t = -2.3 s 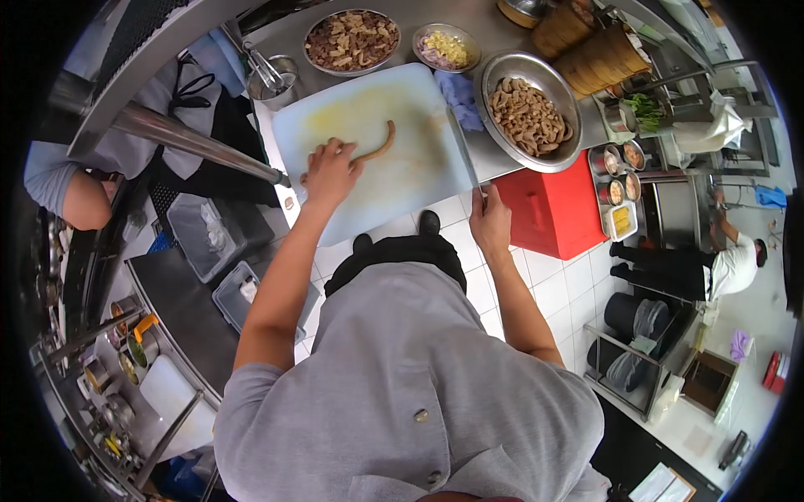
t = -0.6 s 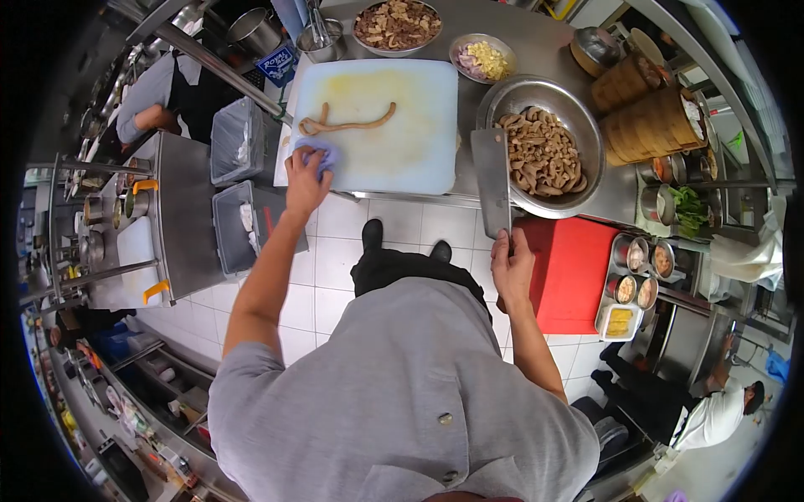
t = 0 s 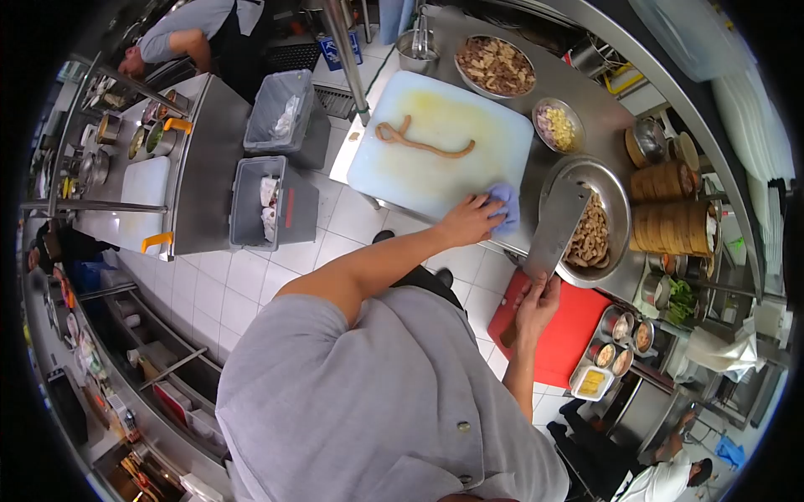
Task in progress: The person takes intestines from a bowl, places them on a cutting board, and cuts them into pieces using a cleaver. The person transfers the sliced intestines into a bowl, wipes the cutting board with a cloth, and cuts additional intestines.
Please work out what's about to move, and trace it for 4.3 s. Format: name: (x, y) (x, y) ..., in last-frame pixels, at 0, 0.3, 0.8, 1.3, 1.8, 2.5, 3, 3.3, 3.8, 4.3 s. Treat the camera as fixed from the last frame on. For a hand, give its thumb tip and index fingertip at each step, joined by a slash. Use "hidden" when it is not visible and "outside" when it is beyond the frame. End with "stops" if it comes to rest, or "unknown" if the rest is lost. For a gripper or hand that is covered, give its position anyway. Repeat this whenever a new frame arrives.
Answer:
steel cleaver: (554, 232) (544, 219) (505, 174) (565, 222) (587, 294) (588, 274) (590, 274) (576, 259) (496, 199) (486, 194)
blue cloth: (502, 208) (361, 158) (336, 145) (444, 188) (517, 133) (528, 188) (525, 201) stops
left hand: (488, 229)/(498, 219) (360, 166)/(358, 152) (346, 172)/(353, 157) (442, 180)/(446, 166) (524, 154)/(524, 129) (526, 215)/(533, 193) (521, 224)/(526, 218) (526, 202)/(532, 174) (461, 180)/(464, 175) (433, 165)/(440, 158)
right hand: (544, 272)/(535, 284) (534, 263)/(526, 276) (514, 215)/(514, 230) (555, 261)/(546, 275) (567, 326)/(556, 339) (567, 312)/(555, 324) (569, 309)/(558, 321) (555, 296)/(544, 310) (493, 237)/(495, 240) (481, 235)/(484, 241)

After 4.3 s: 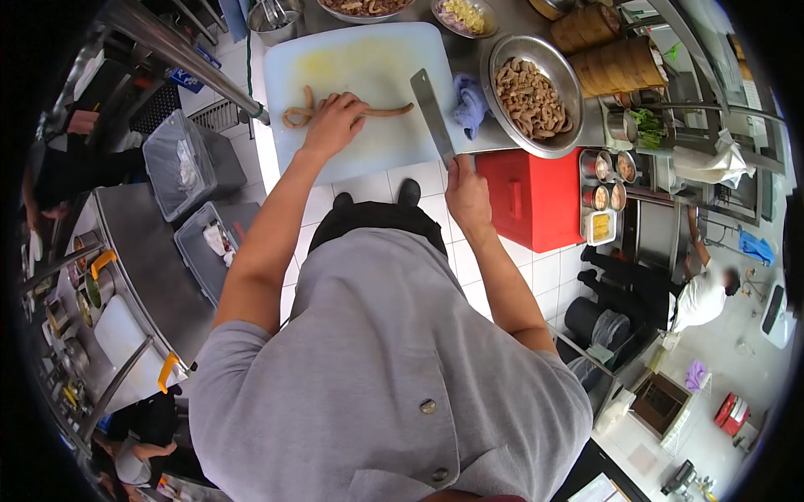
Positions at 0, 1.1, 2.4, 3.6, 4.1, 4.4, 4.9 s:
steel cleaver: (433, 120) (426, 115) (409, 119) (424, 120) (404, 109) stops
long intestine strip: (352, 113) (342, 110) (334, 113) (336, 120) (342, 116) stops
left hand: (361, 120)/(364, 109) (331, 118)/(336, 106) (326, 120)/(328, 112) (389, 116)/(386, 105) (354, 126)/(356, 117) (350, 126)/(351, 116) (346, 127)/(348, 120)
right hand: (452, 163)/(457, 166) (441, 161)/(448, 165) (422, 158)/(431, 161) (440, 160)/(447, 163) (427, 153)/(437, 159) (426, 148)/(436, 152) (425, 143)/(433, 146)

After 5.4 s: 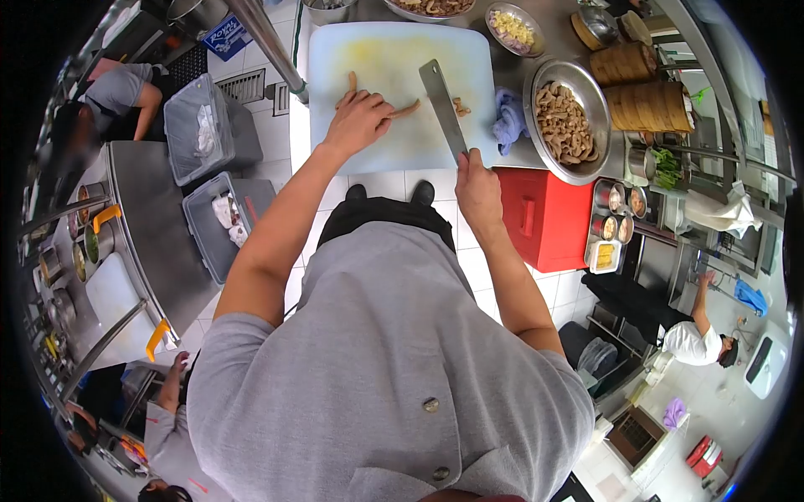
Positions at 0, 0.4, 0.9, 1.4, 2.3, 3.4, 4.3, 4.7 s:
steel cleaver: (443, 110) (440, 114) (425, 119) (415, 127) (463, 116) (448, 120) (418, 124) (419, 119)
long intestine strip: (386, 114) (383, 114) (375, 114) (368, 109) (382, 94) (378, 114) (373, 115) (365, 108)
left hand: (385, 122)/(388, 114) (383, 121)/(386, 112) (374, 120)/(377, 110) (358, 117)/(364, 100) (410, 114)/(410, 107) (372, 124)/(375, 110) (361, 119)/(363, 105) (351, 106)/(360, 91)
right hand: (459, 159)/(466, 164) (456, 158)/(464, 164) (445, 166)/(454, 172) (436, 172)/(445, 177) (477, 153)/(482, 156) (459, 168)/(467, 174) (435, 176)/(444, 180) (437, 173)/(444, 176)

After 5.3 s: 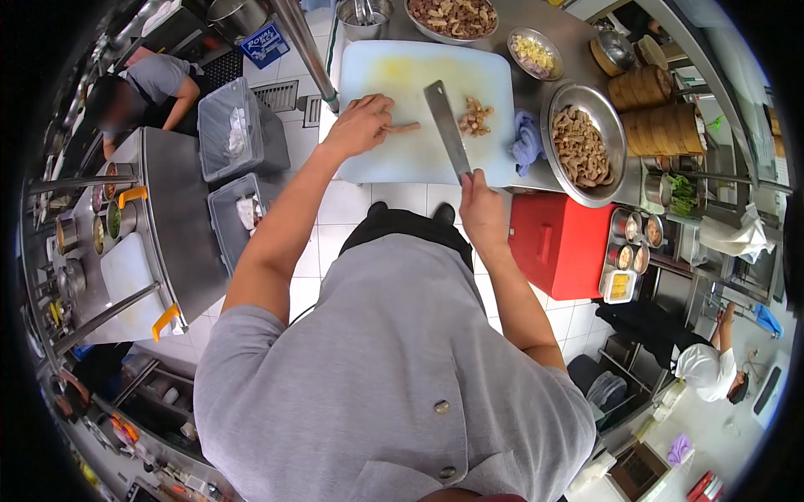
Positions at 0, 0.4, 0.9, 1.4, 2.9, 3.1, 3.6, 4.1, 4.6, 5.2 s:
steel cleaver: (447, 129) (433, 130) (471, 138) (453, 140) (428, 140) (437, 130) (423, 138) (416, 144) (413, 148) (430, 139)
long intestine strip: (393, 128) (388, 130) (401, 113) (406, 126) (395, 130) (394, 131) (392, 135) (388, 135) (384, 137) (404, 127)
left hand: (381, 133)/(384, 127) (378, 137)/(382, 130) (402, 124)/(404, 118) (392, 135)/(398, 124) (383, 137)/(383, 131) (382, 138)/(381, 132) (382, 142)/(381, 136) (382, 143)/(380, 137) (381, 147)/(376, 139) (403, 133)/(402, 125)
right hand: (463, 179)/(471, 182) (448, 180)/(456, 183) (481, 171)/(483, 167) (470, 180)/(476, 181) (449, 182)/(459, 184) (452, 176)/(461, 179) (445, 184)/(454, 187) (437, 187)/(446, 190) (435, 189)/(445, 190) (446, 181)/(455, 183)

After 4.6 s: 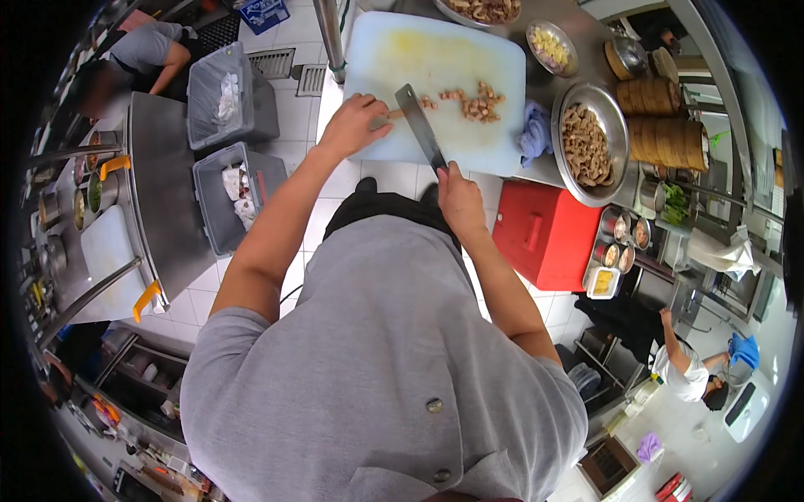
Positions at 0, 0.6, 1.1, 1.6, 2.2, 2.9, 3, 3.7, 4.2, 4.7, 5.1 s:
steel cleaver: (421, 128) (441, 121) (446, 95) (449, 133) (503, 123) (463, 88) (473, 84) (643, 181) (647, 191) (641, 229) (629, 252)
long intestine strip: (392, 114) (414, 105) (411, 106) hidden hidden hidden hidden hidden hidden hidden hidden
chopped intestine pieces: (479, 104) (479, 104) (479, 104) (479, 104) (466, 102) (443, 93) (446, 90) (591, 135) (591, 135) hidden hidden
left hand: (387, 124)/(383, 115) (411, 112)/(412, 103) (399, 112)/(399, 99) (411, 108)/(410, 101) (468, 120)/(458, 74) (468, 94)/(460, 79) (469, 88)/(463, 77) (552, 66)/(555, 53) (478, 69)/(481, 62) (613, 183)/(614, 179) (615, 176)/(615, 168)
right hand: (441, 174)/(450, 175) (453, 166)/(461, 169) (459, 145)/(467, 150) (467, 172)/(473, 179) (503, 159)/(497, 169) (461, 139)/(458, 151) (469, 138)/(466, 151) (626, 206)/(620, 212) (635, 214)/(626, 219) (626, 248)/(616, 253) (613, 270)/(603, 274)

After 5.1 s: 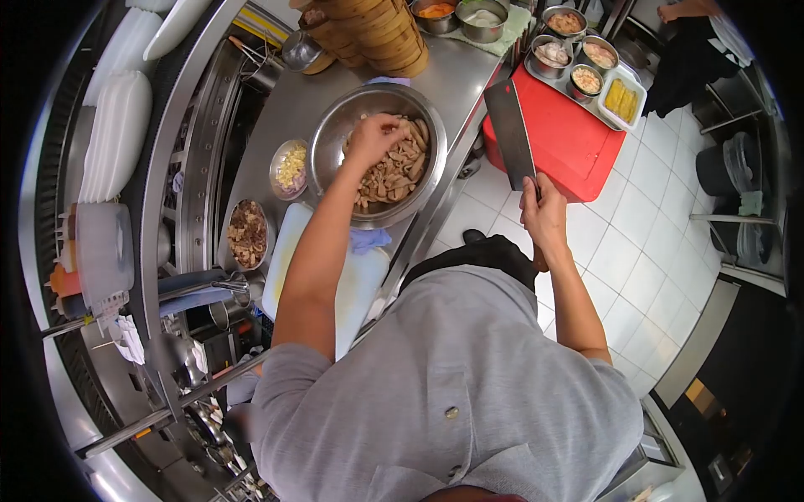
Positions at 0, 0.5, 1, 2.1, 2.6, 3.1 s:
steel cleaver: (510, 136) (472, 139) (340, 258) (326, 292) (340, 265) (363, 206)
short intestine piece: (400, 129) (346, 152) (317, 286) (315, 297) (310, 271) hidden
left hand: (405, 134)/(398, 129) (353, 145)/(352, 141) (321, 286)/(312, 283) (316, 304)/(305, 299) (322, 276)/(313, 266) (313, 217)/(303, 204)
right hand: (526, 178)/(528, 196) (497, 181)/(503, 195) (384, 272)/(392, 270) (357, 298)/(364, 293) (371, 278)/(381, 276) (403, 247)/(415, 248)

